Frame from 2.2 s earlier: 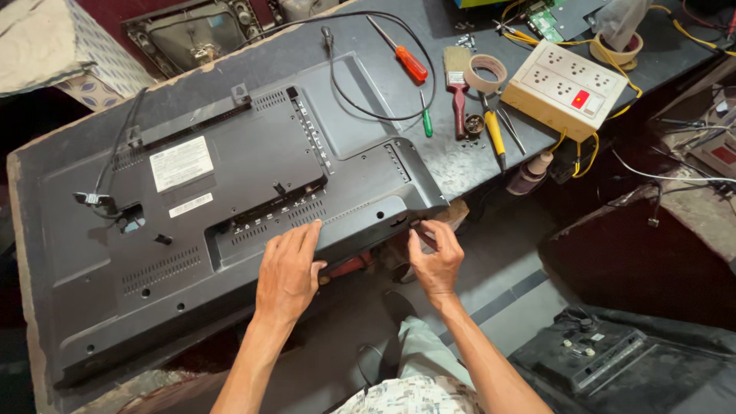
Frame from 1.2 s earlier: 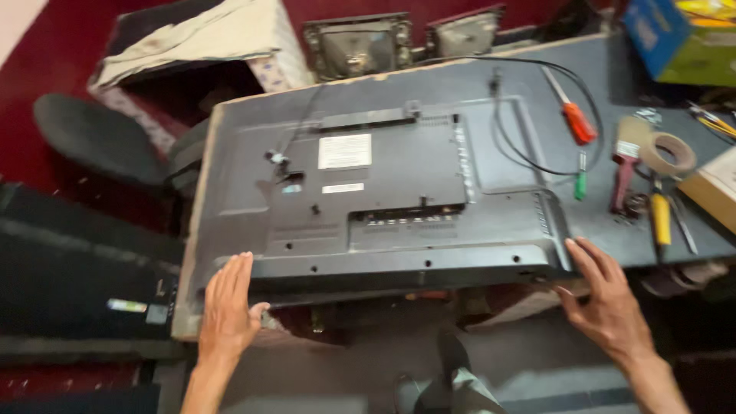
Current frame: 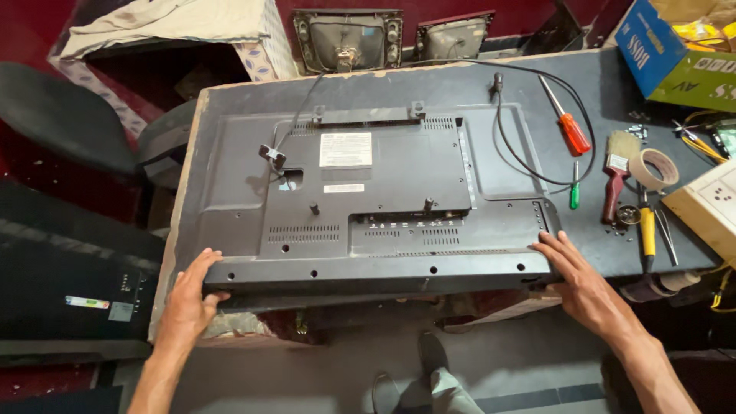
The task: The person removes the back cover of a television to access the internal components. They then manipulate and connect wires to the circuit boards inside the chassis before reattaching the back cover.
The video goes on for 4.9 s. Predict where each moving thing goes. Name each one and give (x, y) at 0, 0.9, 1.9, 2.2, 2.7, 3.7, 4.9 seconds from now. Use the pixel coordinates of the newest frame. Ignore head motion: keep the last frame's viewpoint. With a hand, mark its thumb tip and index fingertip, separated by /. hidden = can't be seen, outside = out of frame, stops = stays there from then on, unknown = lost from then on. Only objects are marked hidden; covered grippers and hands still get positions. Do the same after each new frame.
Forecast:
black plastic TV back cover: (370, 209) (371, 216) (371, 226) (371, 226) (378, 207) (389, 177) (384, 179)
left hand: (221, 294)/(216, 254) (402, 287)/(411, 247) (402, 290)/(408, 256) (404, 288)/(408, 254) (413, 263)/(420, 220) (413, 229)/(418, 171) (413, 224)/(415, 165)
right hand: (567, 293)/(535, 241) (483, 287)/(474, 245) (482, 230)/(477, 206) (509, 296)/(504, 282) (487, 313)/(480, 295) (482, 239)/(491, 229) (384, 268)/(391, 229)

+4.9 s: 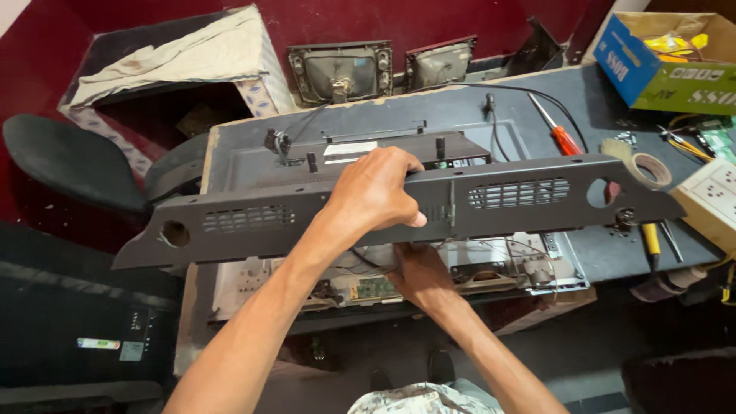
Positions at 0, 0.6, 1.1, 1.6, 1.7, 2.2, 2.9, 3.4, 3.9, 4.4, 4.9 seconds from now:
black plastic TV back cover: (385, 190) (381, 186) (366, 182) (369, 162) (364, 154) (374, 153) stops
small sensor board on a thin cable: hidden hidden hidden hidden hidden hidden hidden (552, 291) (578, 288) (572, 257) (567, 255)
left hand: (416, 224)/(414, 171) (416, 212)/(412, 165) (418, 213)/(416, 166) (400, 202)/(413, 172) (398, 187)/(412, 160) (407, 186)/(412, 168) (409, 201)/(411, 153) (408, 267)/(409, 240) (374, 268)/(374, 261) (321, 264)/(331, 252) (329, 264)/(331, 260)
right hand: (390, 276)/(394, 237) (369, 276)/(364, 266) (365, 286)/(357, 274) (492, 234)/(522, 167) (486, 220)/(512, 152) (471, 203)/(477, 154) (590, 237)/(599, 225) (553, 304)/(561, 306) (585, 295)/(586, 296) (581, 269)/(583, 260) (580, 264)/(574, 254)

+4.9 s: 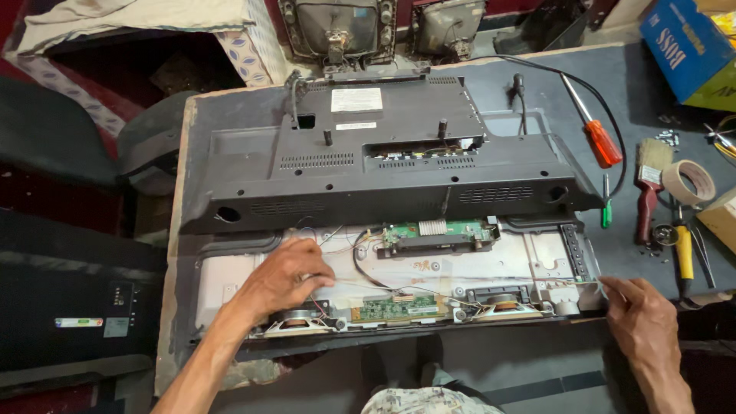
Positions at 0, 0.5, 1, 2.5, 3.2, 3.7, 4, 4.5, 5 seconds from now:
small sensor board on a thin cable: (601, 284) (605, 296) (608, 310) stops
thin red and white speaker wires: (322, 267) (326, 254) (323, 252) (303, 248) (307, 239) stops
left hand: (326, 286)/(328, 279) (316, 266)/(327, 253) (316, 269)/(330, 256) (306, 254)/(281, 226) (359, 279)/(366, 249) (362, 276)/(375, 257) (368, 280)/(372, 254) (367, 264)/(374, 251) (371, 271)/(371, 254)
right hand: (610, 288)/(604, 275) (588, 290)/(584, 257) (397, 284)/(393, 261) (391, 278)/(386, 266) (390, 274)/(387, 265) (389, 271)/(387, 261) stops

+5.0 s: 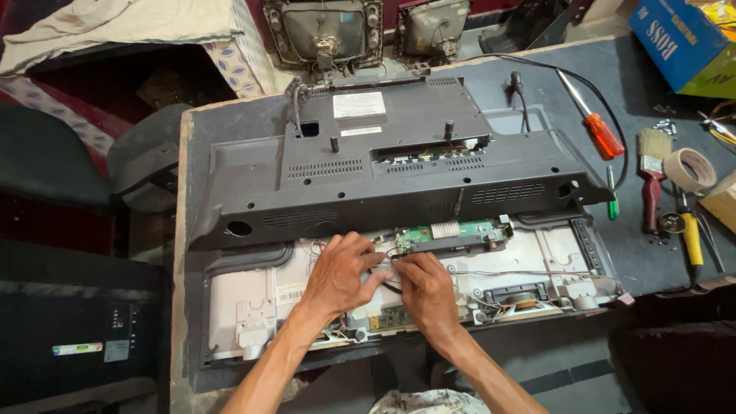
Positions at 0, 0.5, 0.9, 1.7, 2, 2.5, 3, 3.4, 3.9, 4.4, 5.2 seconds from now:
thin red and white speaker wires: (316, 246) (316, 246) (316, 246) (367, 252) (374, 245) (374, 245) stops
left hand: (384, 275)/(382, 258) (380, 263)/(379, 257) (378, 255)/(374, 253) (369, 261)/(372, 252) (357, 258)/(381, 247) (359, 258)/(377, 247) (369, 249)/(378, 243) (373, 249)/(382, 238) (367, 252)/(378, 237) (371, 251)/(374, 244) (379, 253)/(382, 242)
right hand: (401, 270)/(396, 263) (400, 269)/(397, 260) (400, 265)/(399, 258) (399, 269)/(396, 262) (396, 275)/(391, 267) (390, 272)/(391, 263) stops

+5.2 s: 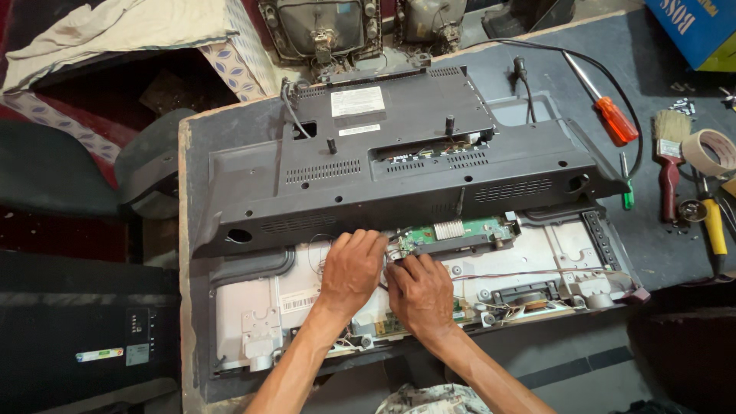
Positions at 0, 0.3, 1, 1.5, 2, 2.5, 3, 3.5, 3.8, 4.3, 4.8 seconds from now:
small sensor board on a thin cable: (641, 294) (641, 294) (641, 294) (641, 294) (624, 289) (631, 295) (601, 297) stops
thin red and white speaker wires: (382, 245) (386, 245) (379, 240) (348, 252) (348, 252) (348, 252) (348, 252) (348, 252) (348, 252) (357, 250) (355, 242)
left hand: (382, 254)/(384, 242) (376, 258)/(380, 251) (374, 253)/(379, 240) (374, 269)/(383, 247) (461, 291)/(474, 273) (464, 279)/(474, 268) (425, 281)/(446, 248) (393, 283)/(401, 271) (398, 288)/(403, 285) (366, 261)/(366, 254) (369, 232)/(368, 242)
right hand: (390, 273)/(390, 269) (390, 273)/(391, 271) (389, 275)/(386, 266) (502, 302)/(493, 286) (626, 302)/(640, 283) (631, 306)/(646, 290) (601, 308)/(616, 291) stops

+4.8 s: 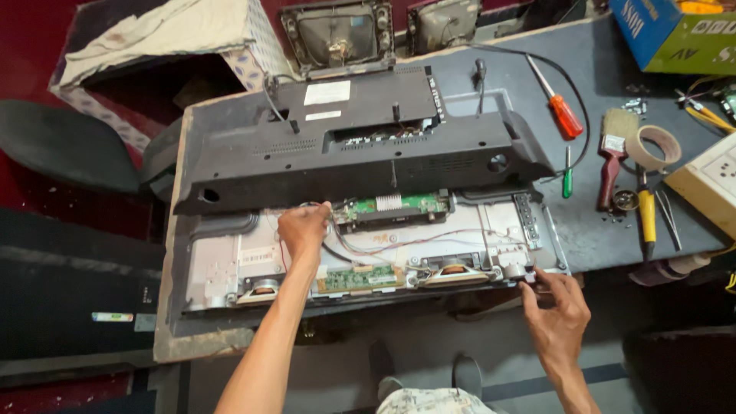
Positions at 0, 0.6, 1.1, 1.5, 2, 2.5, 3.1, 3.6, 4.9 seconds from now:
small sensor board on a thin cable: (529, 276) (529, 277) (529, 277) (530, 278) (540, 279) (549, 281) (530, 281) (530, 281) hidden
thin red and white speaker wires: (308, 209) (307, 208) (301, 209) (301, 211) (298, 215) (288, 219) stops
left hand: (327, 205)/(326, 214) (324, 203)/(322, 212) (306, 201)/(309, 208) (302, 202)/(301, 206) (339, 223)/(324, 209) (347, 241)/(335, 225) (405, 292)/(407, 280) (452, 341)/(467, 329) (196, 228)/(164, 191)
right hand: (524, 286)/(537, 267) (524, 284)/(537, 267) (524, 284)/(537, 268) (525, 285)/(538, 269) (535, 288)/(546, 271) (547, 289)/(557, 270) (528, 291)/(537, 272) (527, 293)/(538, 270) (495, 185)/(503, 116)

